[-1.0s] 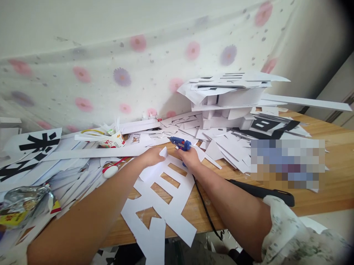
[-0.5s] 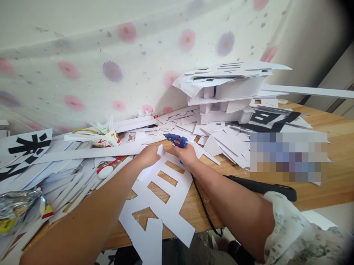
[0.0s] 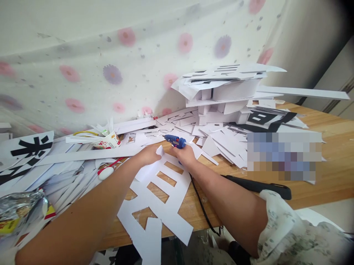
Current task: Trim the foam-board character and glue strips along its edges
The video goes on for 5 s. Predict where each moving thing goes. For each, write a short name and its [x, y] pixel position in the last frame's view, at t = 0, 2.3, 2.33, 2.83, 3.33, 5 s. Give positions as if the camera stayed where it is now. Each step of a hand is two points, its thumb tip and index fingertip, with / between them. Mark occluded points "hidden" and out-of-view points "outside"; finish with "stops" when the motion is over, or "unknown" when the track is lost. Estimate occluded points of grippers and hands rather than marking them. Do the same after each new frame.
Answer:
left hand: [159, 156]/[161, 153] [151, 167]/[154, 162] [151, 167]/[154, 162] [152, 168]/[155, 162] [163, 155]/[164, 152] [145, 168]/[145, 174]

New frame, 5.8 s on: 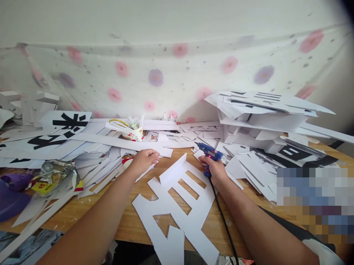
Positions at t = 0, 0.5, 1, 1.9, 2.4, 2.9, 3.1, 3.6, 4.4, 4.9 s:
blue hot glue gun: [210, 152] [209, 153] [209, 153] [236, 143] [303, 215] [305, 226] stops
short white foam-board strip: hidden hidden hidden [207, 160] [207, 160] [207, 160] [209, 161] [200, 159] [194, 189] [193, 189]
left hand: [159, 154]/[161, 157] [154, 158]/[160, 147] [156, 157]/[161, 147] [160, 158]/[165, 151] [158, 142]/[160, 141] [204, 163]/[213, 158] [206, 163]/[213, 159] [198, 153]/[202, 158] [191, 190]/[196, 192] [205, 197]/[198, 197]
right hand: [201, 156]/[203, 157] [200, 156]/[202, 157] [200, 156]/[202, 156] [226, 145]/[223, 148] [281, 212]/[272, 213] [287, 222]/[270, 222] [287, 222]/[271, 222] [285, 222]/[270, 222] stops

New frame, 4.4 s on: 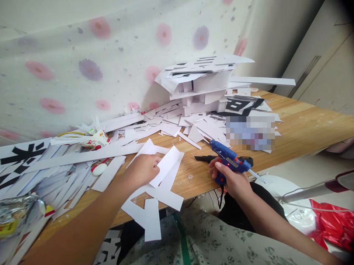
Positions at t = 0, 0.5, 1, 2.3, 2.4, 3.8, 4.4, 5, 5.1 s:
blue hot glue gun: [228, 157] [228, 157] [214, 175] [192, 183] [193, 183] [190, 190] [190, 189] [189, 194] [188, 192]
short white foam-board strip: [165, 166] [162, 167] [153, 175] [160, 207] [159, 207] [160, 208] [159, 209] stops
left hand: [152, 168]/[160, 168] [163, 169]/[160, 171] [150, 181]/[151, 172] [149, 202]/[157, 198] [148, 203]/[155, 198] [150, 201]/[156, 196] [150, 201]/[155, 196] [146, 203]/[154, 197] [146, 203]/[154, 197]
right hand: [215, 162]/[212, 164] [214, 162]/[212, 165] [199, 186]/[198, 183] [177, 190]/[182, 194] [177, 191]/[182, 195] [176, 195]/[179, 201] [176, 193]/[180, 201] [174, 198]/[179, 205] [174, 196]/[179, 204]

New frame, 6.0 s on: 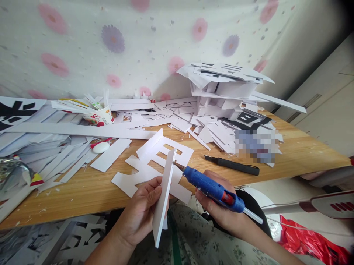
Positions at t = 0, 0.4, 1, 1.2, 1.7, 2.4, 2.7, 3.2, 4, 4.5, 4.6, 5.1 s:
blue hot glue gun: [213, 190] [213, 191] [214, 191] [213, 194] [213, 194] [212, 195] [211, 198] [210, 198] [209, 203] stops
left hand: [166, 188]/[171, 183] [166, 188]/[171, 184] [165, 189]/[169, 184] [164, 188]/[168, 183] [163, 190]/[168, 184] [162, 189]/[167, 183] [162, 187]/[167, 182] [161, 186]/[166, 182] [160, 187]/[162, 183] [160, 188]/[163, 181] [160, 188]/[164, 183] [160, 186]/[164, 181]
right hand: [198, 190]/[208, 199] [198, 192]/[209, 202] [198, 193]/[209, 203] [197, 194]/[208, 204] [198, 194]/[208, 205] [196, 195]/[203, 203] [195, 196]/[204, 207] [194, 196]/[205, 207] [194, 201]/[204, 211] [194, 204]/[204, 214] [195, 203]/[205, 214] [194, 201]/[205, 212]

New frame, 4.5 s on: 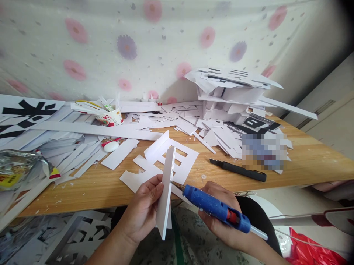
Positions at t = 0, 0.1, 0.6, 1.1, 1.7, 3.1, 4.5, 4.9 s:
blue hot glue gun: [216, 208] [216, 207] [217, 205] [214, 211] [214, 209] [212, 219] [215, 223] [219, 226]
short white foam-board strip: [166, 192] [166, 193] [166, 193] [164, 188] [164, 187] [159, 177] [158, 172] [159, 172]
left hand: [167, 186]/[170, 181] [168, 186]/[170, 182] [167, 185]/[171, 180] [164, 183]/[167, 178] [163, 182]/[167, 178] [160, 177]/[160, 172] [158, 173]/[158, 170] [158, 172]/[157, 171]
right hand: [200, 203]/[209, 214] [200, 203]/[210, 214] [200, 201]/[210, 212] [198, 207]/[207, 215] [199, 207]/[206, 214] [202, 222]/[206, 223] [207, 229]/[215, 227] [210, 231]/[220, 233]

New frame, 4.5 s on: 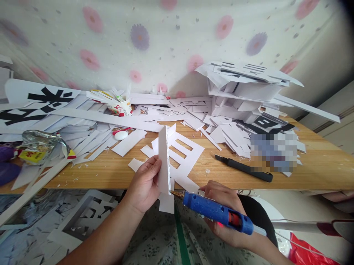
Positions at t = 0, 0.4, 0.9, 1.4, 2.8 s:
blue hot glue gun: [216, 212] [220, 214] [233, 212] [258, 168] [255, 171]
short white foam-board strip: [164, 160] [166, 160] [173, 159] [192, 154] [196, 156]
left hand: [165, 161]/[164, 158] [165, 160]/[163, 160] [175, 160]/[171, 159] [193, 152]/[189, 152] [195, 154]/[192, 154]
right hand: [208, 216]/[216, 215] [210, 218]/[220, 220] [221, 216]/[221, 216] [242, 170]/[240, 171] [238, 171]/[237, 171]

